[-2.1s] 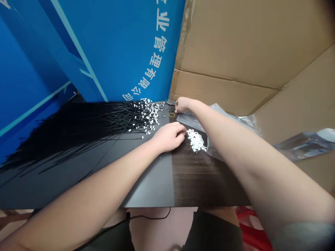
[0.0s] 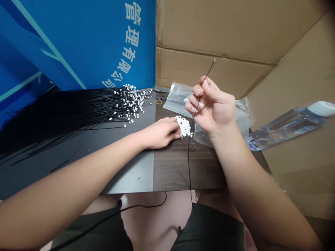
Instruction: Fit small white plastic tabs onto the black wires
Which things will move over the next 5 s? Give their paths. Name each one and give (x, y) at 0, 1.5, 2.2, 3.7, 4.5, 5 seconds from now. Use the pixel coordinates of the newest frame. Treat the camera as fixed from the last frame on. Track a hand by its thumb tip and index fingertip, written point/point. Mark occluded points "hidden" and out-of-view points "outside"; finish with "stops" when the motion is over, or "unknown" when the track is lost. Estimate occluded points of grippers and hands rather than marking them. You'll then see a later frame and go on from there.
thin black wire: (189, 139) (184, 138) (188, 141) (178, 147) (163, 160) (159, 160)
small white plastic tab: hidden (159, 105) (160, 105) (156, 100) stops
left hand: (179, 135)/(177, 138) (162, 106)/(158, 104) (163, 108)/(159, 113) (155, 97)/(155, 101) (150, 93)/(153, 101) (152, 96)/(153, 98)
right hand: (199, 74)/(195, 85) (160, 105)/(161, 107) (160, 107)/(162, 108) (155, 108)/(154, 112) (149, 104)/(148, 110) (150, 107)/(155, 112)

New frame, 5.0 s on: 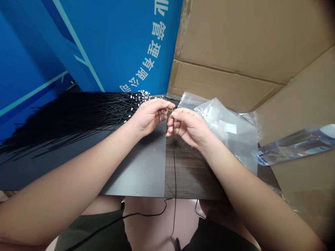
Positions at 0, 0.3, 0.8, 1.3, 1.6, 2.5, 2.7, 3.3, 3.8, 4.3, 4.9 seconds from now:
thin black wire: (175, 166) (188, 163) (195, 159) (198, 160) (198, 160) (195, 161) (191, 159) (185, 160) (162, 168) (159, 172) (159, 171)
left hand: (172, 104)/(172, 106) (172, 109)/(172, 112) (172, 112)/(173, 113) (172, 113)/(173, 114) (172, 113)/(173, 114) (172, 114)/(172, 115) (170, 113)/(171, 113) (172, 115)/(170, 118) (174, 114)/(172, 117) (173, 114)/(171, 117) (173, 118)/(174, 120)
right hand: (170, 115)/(173, 119) (170, 119)/(173, 121) (171, 121)/(173, 123) (172, 121)/(175, 123) (172, 120)/(174, 122) (173, 118)/(174, 121) (174, 115)/(174, 114) (176, 116)/(171, 116) stops

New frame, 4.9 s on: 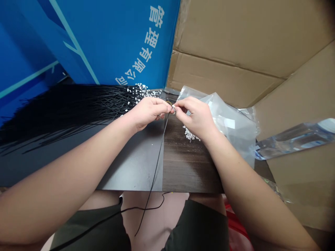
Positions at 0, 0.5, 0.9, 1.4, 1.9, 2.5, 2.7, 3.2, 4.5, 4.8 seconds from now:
thin black wire: (157, 166) (156, 169) (157, 166) (153, 169) (151, 170) (147, 170) stops

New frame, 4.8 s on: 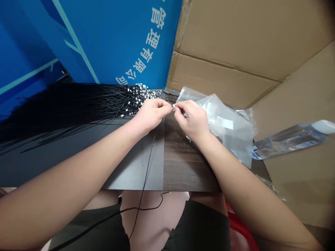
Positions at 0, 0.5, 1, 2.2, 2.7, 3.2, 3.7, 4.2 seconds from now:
thin black wire: hidden hidden hidden hidden (177, 62) (193, 107) (209, 151) (201, 151)
left hand: (174, 109)/(170, 114) (173, 110)/(170, 113) (175, 110)/(172, 114) (176, 130)/(178, 132) (161, 112)/(167, 112) (180, 129)/(181, 126) (186, 128)/(182, 127) (183, 112)/(178, 112)
right hand: (178, 108)/(173, 111) (177, 109)/(172, 112) (179, 107)/(175, 110) (167, 100)/(170, 101) (202, 4)/(204, 3) (289, 24)/(254, 61) (215, 81)/(213, 96) (193, 97)/(200, 104)

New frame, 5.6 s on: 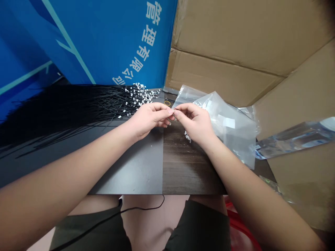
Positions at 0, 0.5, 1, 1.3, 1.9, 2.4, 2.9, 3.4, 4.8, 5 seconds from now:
thin black wire: (193, 149) (197, 150) (189, 149) (189, 151) (186, 154) (185, 154) (185, 154) (188, 153) (181, 154) (165, 157)
small white plastic tab: (173, 112) (169, 105) (173, 108) stops
left hand: (177, 112)/(173, 116) (173, 107)/(167, 109) (174, 108)/(173, 109) (171, 108)/(171, 109) (170, 110)/(171, 112) (171, 111)/(171, 113) (171, 111)/(172, 113) (169, 110)/(171, 111) (171, 112)/(170, 117) (171, 111)/(169, 115)
right hand: (174, 112)/(174, 113) (175, 109)/(171, 113) (168, 113)/(170, 121) (168, 112)/(173, 115) (166, 116)/(171, 120) (165, 117)/(171, 120) (167, 115)/(172, 119) (168, 111)/(170, 118) (175, 111)/(173, 115) (176, 109)/(173, 113)

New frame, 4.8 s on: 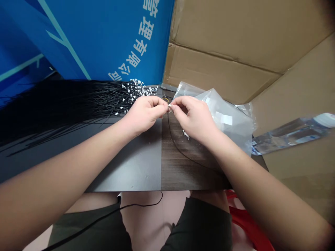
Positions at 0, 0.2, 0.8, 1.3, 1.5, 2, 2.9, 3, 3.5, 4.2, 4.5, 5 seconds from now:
thin black wire: (179, 151) (163, 154) (129, 170) (130, 168) (129, 169) (128, 170) (126, 172) (127, 174) (128, 172) (131, 173) (85, 141) hidden
left hand: (169, 108)/(168, 113) (169, 107)/(167, 111) (168, 109)/(166, 113) (170, 110)/(167, 114) (170, 111)/(167, 115) (167, 112)/(166, 116) (167, 115)/(165, 118) (167, 115)/(165, 118) (169, 113)/(167, 117) (179, 116)/(171, 121) (144, 88)/(139, 92) (151, 103)/(155, 100)
right hand: (173, 107)/(172, 111) (174, 105)/(171, 109) (174, 109)/(167, 111) (175, 109)/(169, 109) (175, 109)/(169, 110) (175, 110)/(169, 111) (175, 113)/(168, 114) (175, 114)/(168, 114) (175, 112)/(169, 113) (180, 107)/(176, 109) (211, 83)/(202, 87) (170, 95)/(173, 92)

